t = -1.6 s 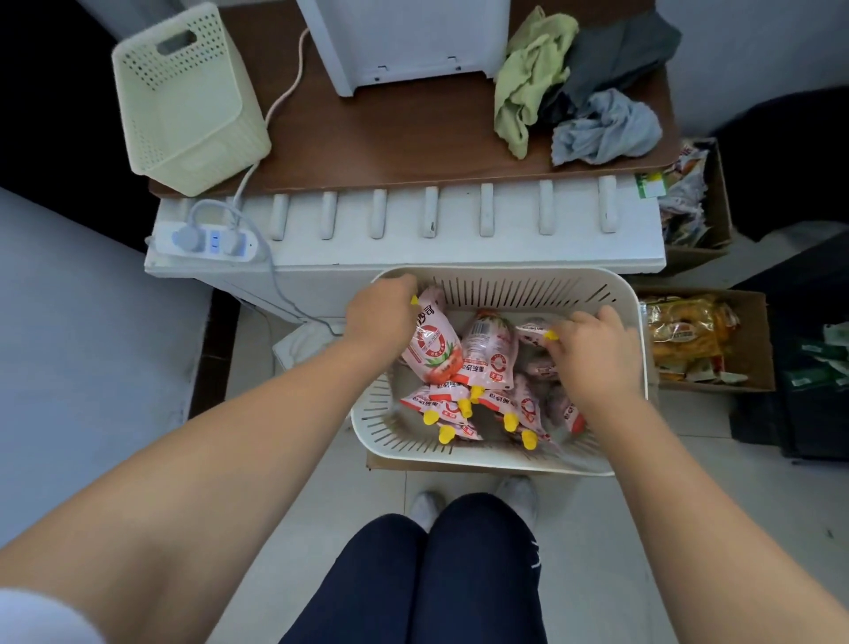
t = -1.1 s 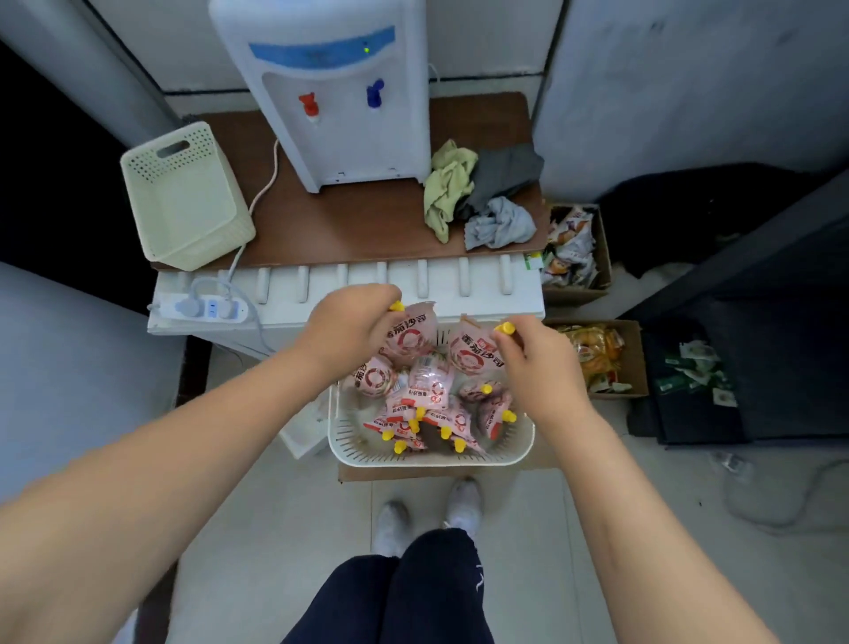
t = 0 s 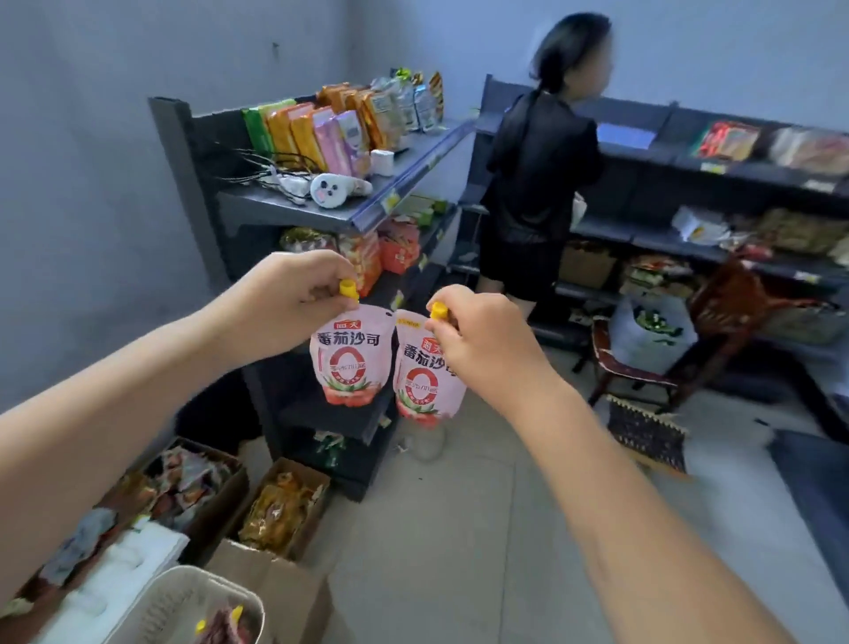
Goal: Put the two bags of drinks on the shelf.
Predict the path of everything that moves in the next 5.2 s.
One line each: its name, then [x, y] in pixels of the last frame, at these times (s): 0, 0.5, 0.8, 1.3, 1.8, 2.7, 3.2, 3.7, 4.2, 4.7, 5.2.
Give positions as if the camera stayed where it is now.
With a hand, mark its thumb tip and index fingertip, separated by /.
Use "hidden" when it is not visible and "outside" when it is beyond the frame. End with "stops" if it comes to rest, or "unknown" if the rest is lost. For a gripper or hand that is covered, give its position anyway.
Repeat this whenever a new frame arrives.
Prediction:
pink spouted pouch with yellow cap: [352, 355] [690, 330] [818, 349] outside outside outside outside outside outside outside outside
pink spouted pouch with yellow cap: [427, 368] [817, 338] outside outside outside outside outside outside outside outside outside
left hand: [357, 306]/[363, 290] [765, 278]/[774, 270] outside outside outside outside outside outside outside outside outside
right hand: [436, 321]/[440, 315] [846, 293]/[842, 287] outside outside outside outside outside unknown

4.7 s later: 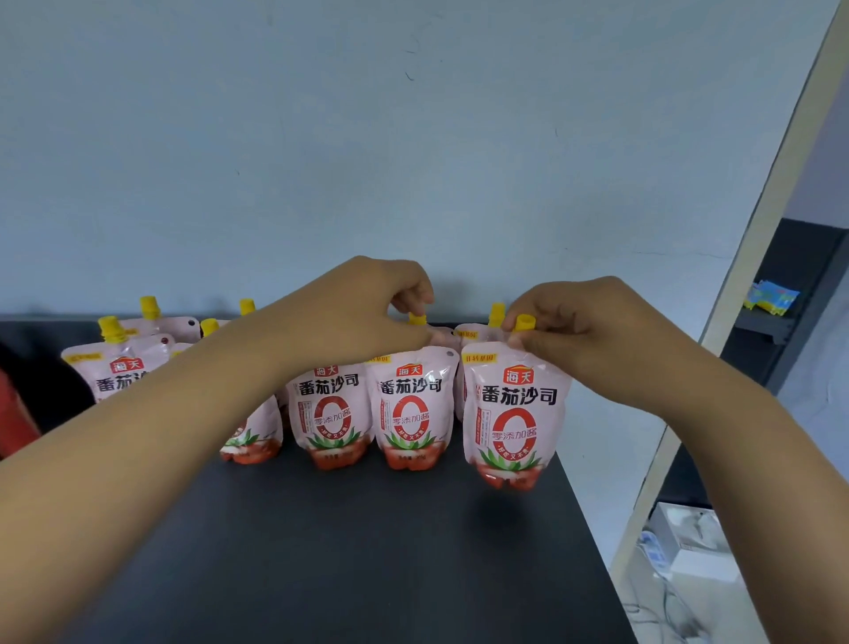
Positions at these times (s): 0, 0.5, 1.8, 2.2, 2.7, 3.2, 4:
pink spouted pouch with yellow cap: [513, 414] [496, 413] [606, 434] hidden hidden hidden hidden
left hand: [440, 331]/[433, 305] [423, 327]/[433, 307] outside unknown
right hand: [517, 334]/[507, 335] [498, 344]/[492, 344] outside unknown

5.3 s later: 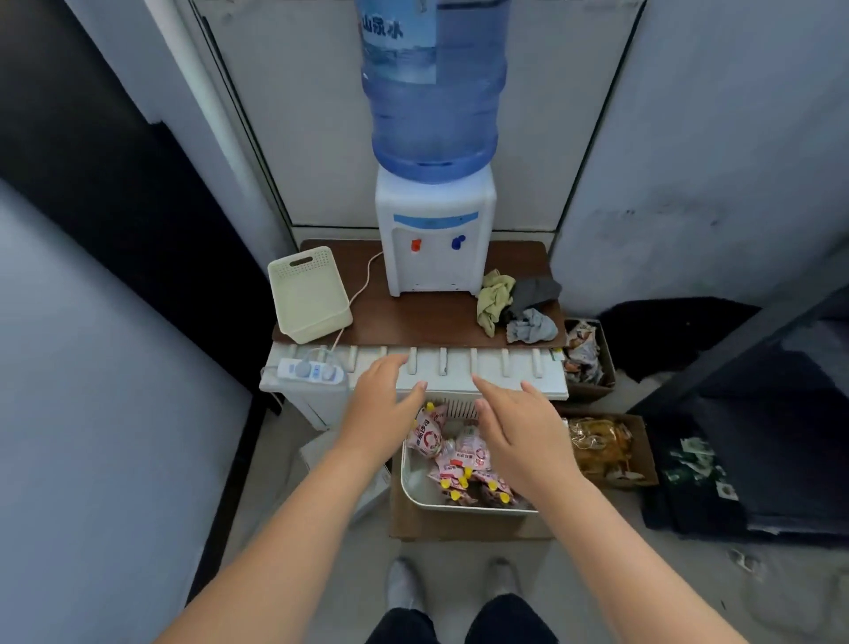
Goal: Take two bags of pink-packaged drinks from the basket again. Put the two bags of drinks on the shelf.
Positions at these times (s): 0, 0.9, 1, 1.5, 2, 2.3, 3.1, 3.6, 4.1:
pink spouted pouch with yellow cap: hidden hidden hidden [444, 462] [469, 371] [481, 318] outside hidden hidden
pink spouted pouch with yellow cap: [424, 433] [436, 439] [436, 444] [455, 423] [519, 359] [557, 321] hidden hidden hidden
left hand: [423, 382]/[406, 354] [418, 444]/[416, 419] [413, 447]/[413, 424] [417, 444]/[415, 435] [455, 353]/[460, 344] [482, 296]/[490, 279] outside unknown
right hand: [480, 401]/[478, 378] [443, 423]/[441, 420] [448, 430]/[445, 426] [468, 410]/[464, 412] [541, 344]/[533, 347] [596, 306]/[582, 301] unknown

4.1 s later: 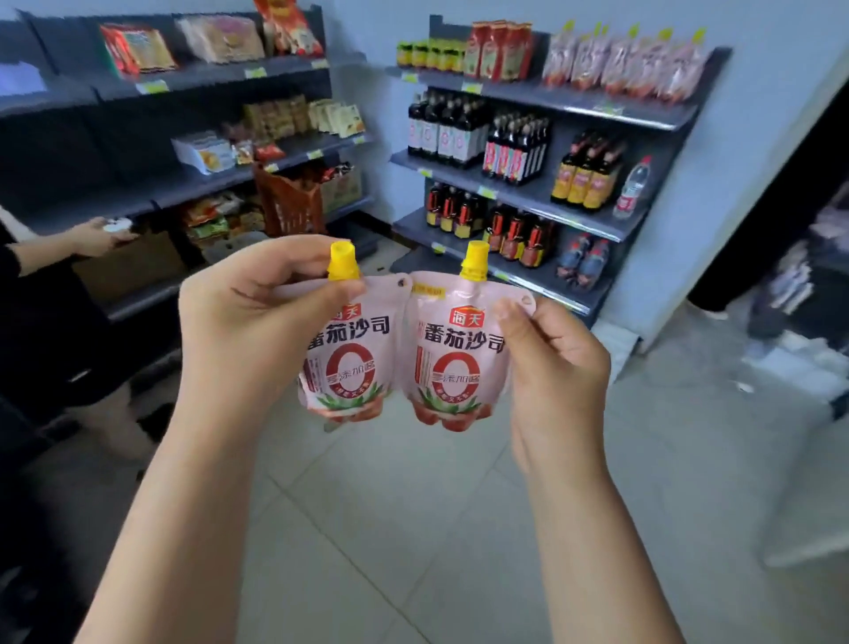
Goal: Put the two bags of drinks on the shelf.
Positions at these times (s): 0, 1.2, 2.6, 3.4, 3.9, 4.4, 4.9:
pink spouted pouch with yellow cap: [350, 351] [627, 76] [588, 10] [572, 19] [557, 36] [562, 39] [557, 27]
pink spouted pouch with yellow cap: [460, 352] [689, 89] [623, 9] [608, 4] [583, 26] [567, 46] [559, 44]
left hand: [357, 282]/[347, 252] [646, 25]/[646, 6] outside [577, 4]/outside [567, 19]/[570, 13] [566, 26]/[571, 23] [565, 21]/[568, 16]
right hand: [505, 306]/[494, 302] [723, 61]/[721, 54] outside outside [591, 9]/[594, 17] [574, 30]/[579, 39] [572, 30]/[571, 39]

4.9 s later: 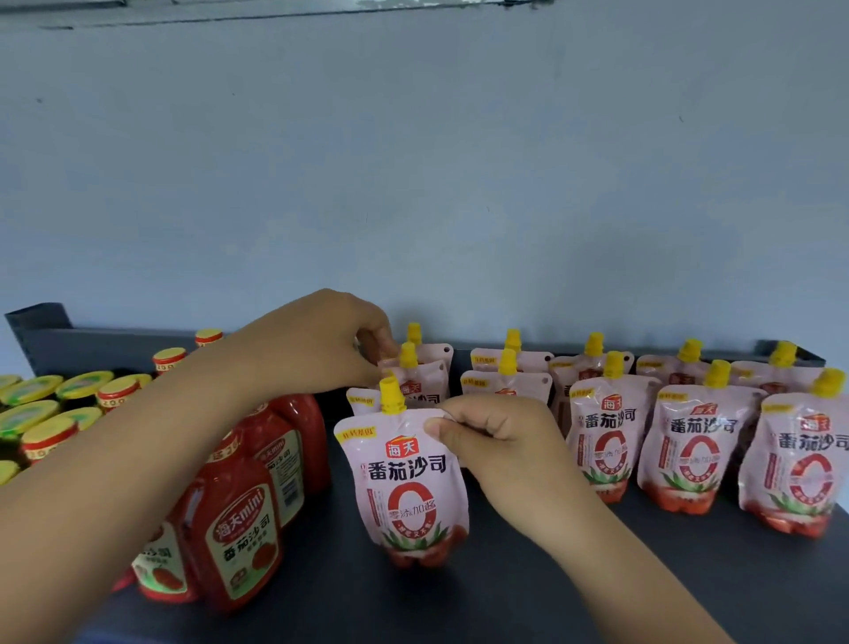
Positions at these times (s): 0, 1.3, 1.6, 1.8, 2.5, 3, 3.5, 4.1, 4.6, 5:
pink spouted pouch with yellow cap: [371, 404] hidden [484, 506] hidden hidden hidden hidden hidden hidden hidden
pink spouted pouch with yellow cap: [407, 487] [430, 559] [430, 559] hidden hidden hidden hidden hidden hidden hidden
left hand: [391, 376]/[395, 357] [525, 423]/[475, 368] [825, 604]/[724, 518] outside unknown
right hand: [436, 422]/[441, 446] [579, 453]/[593, 418] outside outside unknown

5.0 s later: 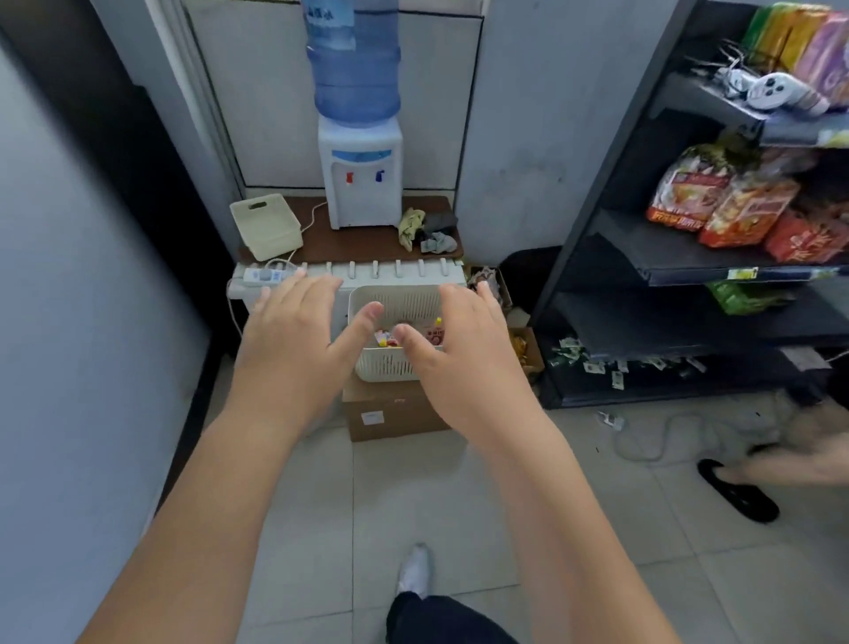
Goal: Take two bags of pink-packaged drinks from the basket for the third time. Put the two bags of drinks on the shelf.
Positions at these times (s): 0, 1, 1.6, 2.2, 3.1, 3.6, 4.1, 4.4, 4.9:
pink spouted pouch with yellow cap: hidden [435, 318] [435, 318] [437, 319] [433, 261] [462, 113] [644, 95] outside outside
pink spouted pouch with yellow cap: hidden [443, 325] [443, 325] [442, 325] [453, 257] [493, 106] [675, 79] outside outside
left hand: [370, 304]/[338, 282] [430, 201]/[429, 217] [431, 315]/[433, 305] [428, 315]/[430, 316] [427, 255]/[427, 259] [456, 115]/[460, 109] [669, 80]/[689, 58] outside unknown
right hand: [400, 319]/[432, 287] [468, 231]/[467, 227] [453, 329]/[448, 328] [452, 325]/[448, 323] [457, 258]/[463, 264] [510, 99]/[511, 105] [711, 75]/[722, 65] outside unknown

